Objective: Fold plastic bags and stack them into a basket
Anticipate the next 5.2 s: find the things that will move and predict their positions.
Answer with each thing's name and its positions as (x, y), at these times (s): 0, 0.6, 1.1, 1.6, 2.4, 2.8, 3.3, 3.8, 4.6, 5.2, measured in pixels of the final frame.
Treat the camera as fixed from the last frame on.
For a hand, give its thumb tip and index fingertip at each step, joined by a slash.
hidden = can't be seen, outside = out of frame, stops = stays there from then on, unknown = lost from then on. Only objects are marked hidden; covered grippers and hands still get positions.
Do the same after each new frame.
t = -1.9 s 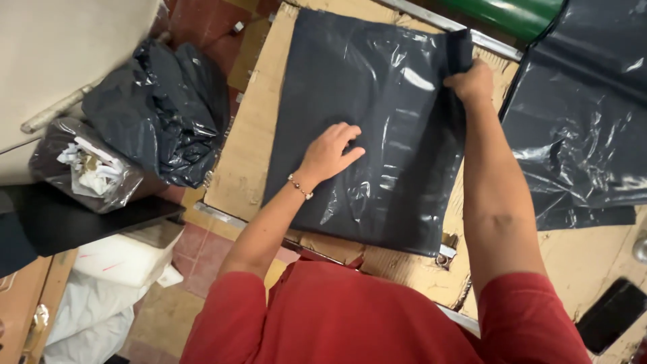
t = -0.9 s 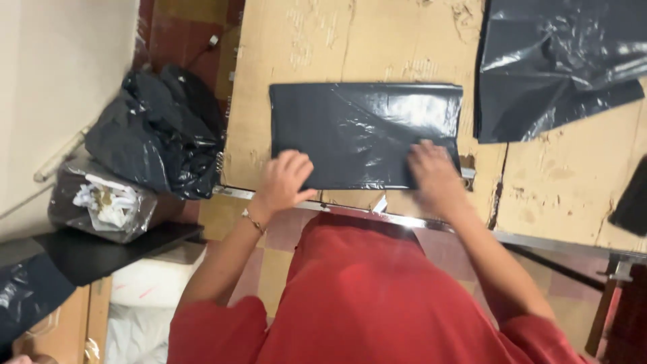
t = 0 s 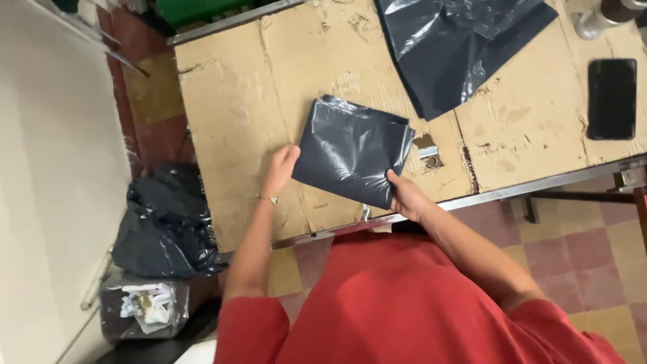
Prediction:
black plastic bag: (354, 152) (311, 139) (303, 138) stops
black plastic bag: (455, 45) (455, 45) outside (477, 10) (429, 67) (439, 63) (441, 56) (462, 98) (451, 105) (511, 105)
left hand: (298, 148)/(299, 147) (319, 116)/(301, 97) (451, 54)/(449, 34) (459, 107)/(455, 108) (370, 58)/(358, 66) (375, 72)/(363, 81) (452, 79)/(445, 52) (335, 55)/(360, 61) (424, 167)/(422, 167) (481, 84)/(461, 98)
right hand: (388, 172)/(380, 176) (494, 80)/(494, 79) outside (611, 62)/(591, 57) (502, 17)/(509, 17) (510, 15)/(528, 7) outside (555, 53)/(559, 47) (469, 165)/(456, 128) (538, 149)/(527, 149)

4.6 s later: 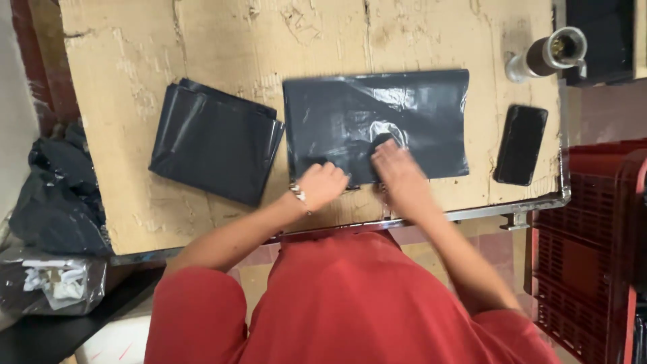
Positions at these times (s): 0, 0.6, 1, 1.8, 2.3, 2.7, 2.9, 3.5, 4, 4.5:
black plastic bag: (215, 143) (215, 143) (215, 143) hidden hidden (395, 309) (556, 330) outside hidden hidden
black plastic bag: (376, 126) (432, 137) (439, 138) (197, 157) (216, 170) (449, 343) (632, 361) outside outside outside
left hand: (342, 185)/(339, 185) (404, 113)/(387, 120) (414, 108)/(401, 94) (165, 127)/(149, 136) (194, 135)/(178, 129) (380, 291)/(397, 283) outside outside outside (544, 317)/(553, 304)
right hand: (382, 192)/(374, 155) (449, 182)/(440, 180) (455, 175)/(446, 176) (261, 152)/(267, 148) (261, 173)/(277, 133) (438, 291)/(433, 259) (599, 347)/(606, 331) outside outside outside

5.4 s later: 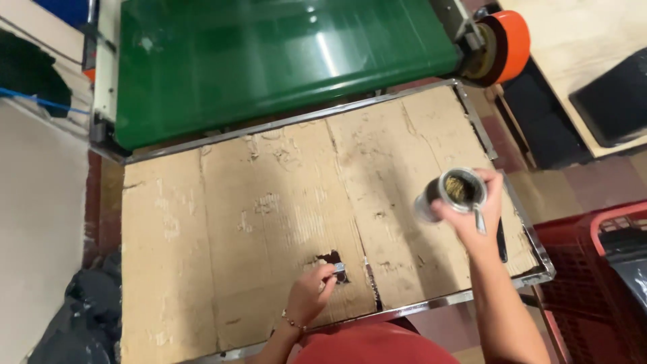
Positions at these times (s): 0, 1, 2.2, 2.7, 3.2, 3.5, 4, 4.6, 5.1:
metal mate cup with straw: (453, 195) outside outside outside hidden hidden hidden hidden hidden
left hand: (333, 278)/(335, 271) outside outside outside outside outside (315, 345)/(316, 341) (263, 309)/(263, 312) (238, 210)/(238, 207)
right hand: (434, 204)/(471, 178) outside unknown

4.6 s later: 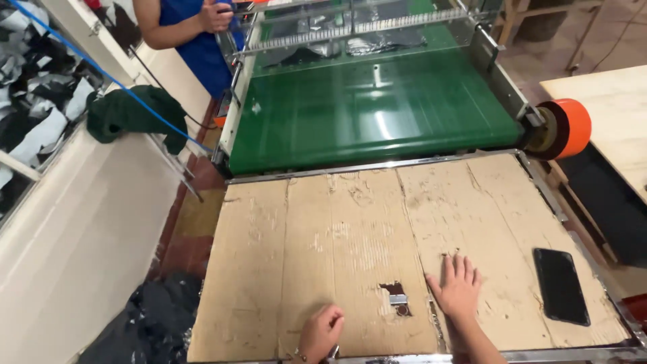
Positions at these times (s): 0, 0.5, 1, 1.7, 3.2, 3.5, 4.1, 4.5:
black plastic bag: (301, 38) (301, 38) (301, 38) (295, 116) (294, 254) (292, 258) (288, 259) (287, 263)
black plastic bag: (386, 28) (386, 28) (386, 28) (391, 87) (371, 215) stops
left hand: (340, 316)/(340, 318) (323, 228)/(323, 225) (312, 196)/(309, 198) (298, 169)/(303, 174) (296, 269)/(299, 263) (290, 276)/(291, 273) (315, 310)/(308, 294) (292, 308)/(284, 295)
right hand: (426, 273)/(448, 253) (422, 229)/(427, 224) (413, 189)/(413, 188) (424, 156)/(416, 163) (364, 287)/(366, 277) (358, 283)/(356, 276) (358, 261)/(361, 280) (344, 268)/(347, 268)

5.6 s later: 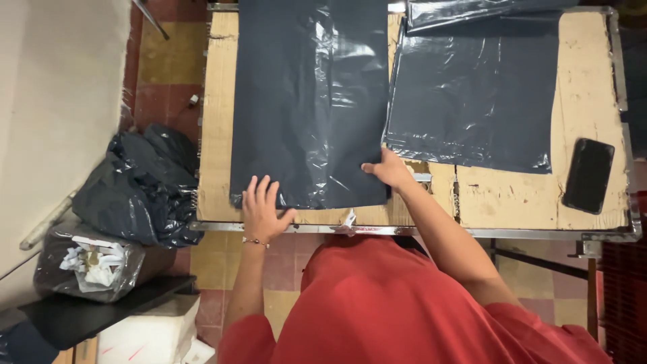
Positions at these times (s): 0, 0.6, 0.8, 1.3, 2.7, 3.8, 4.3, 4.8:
black plastic bag: (311, 106) (326, 168) (328, 171) (311, 110) (321, 143) (346, 156) (294, 135) (292, 137)
black plastic bag: (475, 81) (475, 81) (475, 81) (475, 81) (475, 81) (475, 81) (515, 71) (541, 45)
left hand: (293, 211)/(276, 184) (194, 312)/(206, 298) (193, 300)/(196, 276) (235, 95)/(229, 97) (224, 120)/(233, 121) (300, 149)/(292, 156) (275, 122)/(265, 116) (431, 149)/(432, 142)
right hand: (360, 167)/(371, 152) (479, 230)/(447, 217) (475, 213)/(462, 205) (349, 27)/(356, 28) (384, 135)/(378, 131) (378, 169)/(367, 174) (494, 141)/(503, 138) (521, 133)/(556, 135)

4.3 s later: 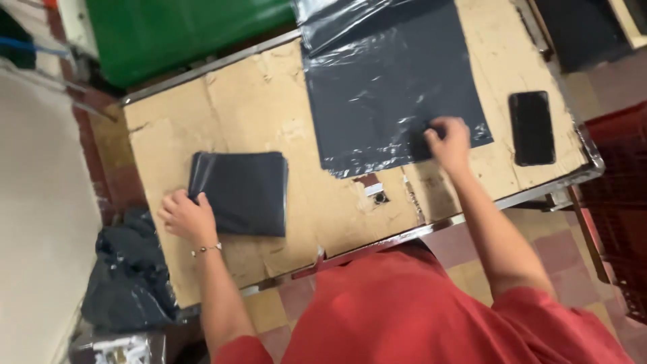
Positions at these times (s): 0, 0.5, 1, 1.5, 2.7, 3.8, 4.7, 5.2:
black plastic bag: (392, 86) (393, 69) (396, 45) (444, 185) (374, 97) (394, 140) (423, 152) (440, 144)
left hand: (209, 196)/(196, 196) (369, 160)/(367, 154) (356, 165)/(356, 142) (375, 354)/(385, 347) (311, 98)/(294, 91) (323, 132)/(307, 127) (395, 123)/(396, 154) (397, 129)/(381, 125)
right hand: (423, 133)/(430, 127) (447, 113)/(481, 103) (473, 62)/(496, 31) (629, 241)/(606, 233) (407, 29)/(432, 12) (463, 124)/(457, 130) (435, 207)/(430, 211) (461, 176)/(453, 179)

